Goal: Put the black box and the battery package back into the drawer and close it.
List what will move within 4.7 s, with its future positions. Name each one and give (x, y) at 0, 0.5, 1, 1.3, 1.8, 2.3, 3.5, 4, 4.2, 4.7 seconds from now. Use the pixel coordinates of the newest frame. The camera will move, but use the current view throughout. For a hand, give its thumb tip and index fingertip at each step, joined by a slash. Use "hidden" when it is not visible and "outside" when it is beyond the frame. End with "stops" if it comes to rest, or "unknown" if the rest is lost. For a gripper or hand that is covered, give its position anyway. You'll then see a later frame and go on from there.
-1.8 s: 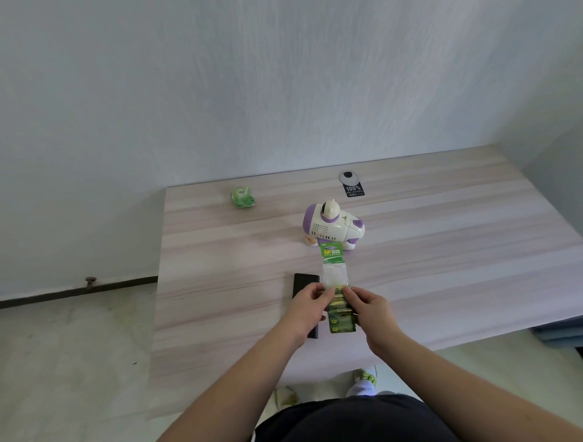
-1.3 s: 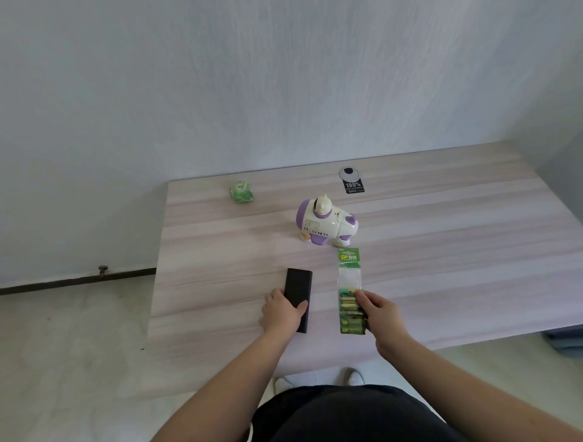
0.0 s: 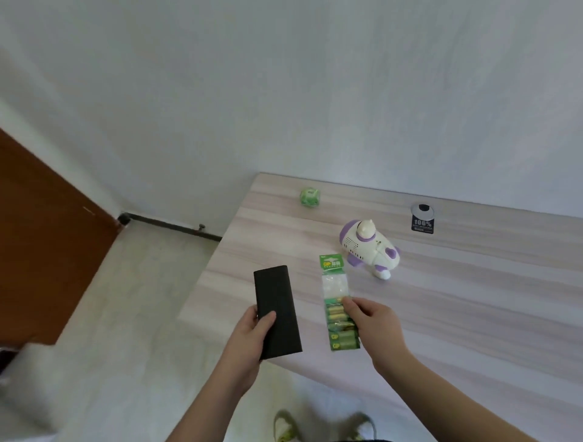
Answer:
black rectangular box: (277, 311) (99, 350) outside outside outside outside outside outside hidden hidden
green battery package: (339, 302) (159, 317) outside outside outside outside outside outside outside hidden
left hand: (275, 315)/(278, 308) (87, 349)/(101, 340) outside outside outside outside outside outside unknown
right hand: (346, 298)/(340, 301) (162, 305)/(157, 315) outside outside outside outside outside outside unknown

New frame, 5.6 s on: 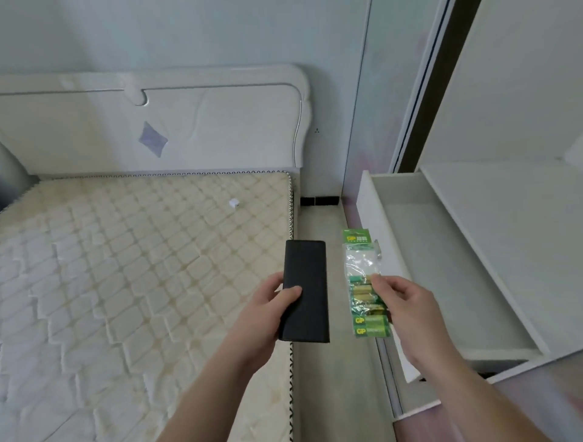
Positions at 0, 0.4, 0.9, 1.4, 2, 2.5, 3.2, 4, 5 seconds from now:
black rectangular box: (305, 291) (395, 176) (438, 137) (455, 137) (466, 164) (448, 155) (442, 173) (443, 203) (460, 155)
green battery package: (365, 283) (427, 193) (459, 157) (470, 156) (480, 177) (460, 158) (455, 189) (457, 219) (469, 171)
left hand: (299, 288)/(309, 277) (370, 215)/(377, 210) (407, 189)/(413, 190) (432, 201)/(436, 204) (435, 222)/(438, 227) (424, 216)/(427, 221) (429, 229)/(426, 233) (425, 247)/(424, 244) (409, 224)/(422, 227)
right hand: (372, 276)/(365, 283) (427, 213)/(419, 215) (453, 201)/(444, 203) (462, 230)/(454, 231) (456, 254)/(450, 253) (440, 240)/(434, 242) (449, 259)/(442, 261) (446, 277)/(439, 287) (431, 243)/(428, 256)

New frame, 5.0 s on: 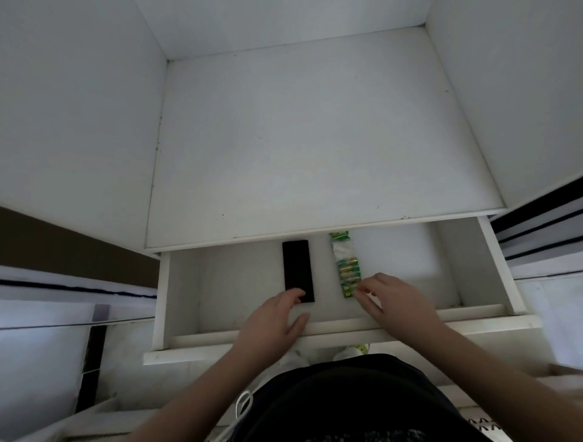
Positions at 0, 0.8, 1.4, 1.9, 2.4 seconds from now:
white wardrobe drawer: (330, 290) (326, 268) (323, 258) (315, 243) (312, 244)
left hand: (306, 312)/(303, 286) (313, 318)/(311, 297) (284, 320)/(285, 287) (279, 281)/(276, 248) (279, 279)/(277, 249)
right hand: (355, 291)/(358, 291) (353, 316)/(352, 288) (354, 302)/(354, 282) (343, 277)/(350, 243) (338, 264)/(344, 235)

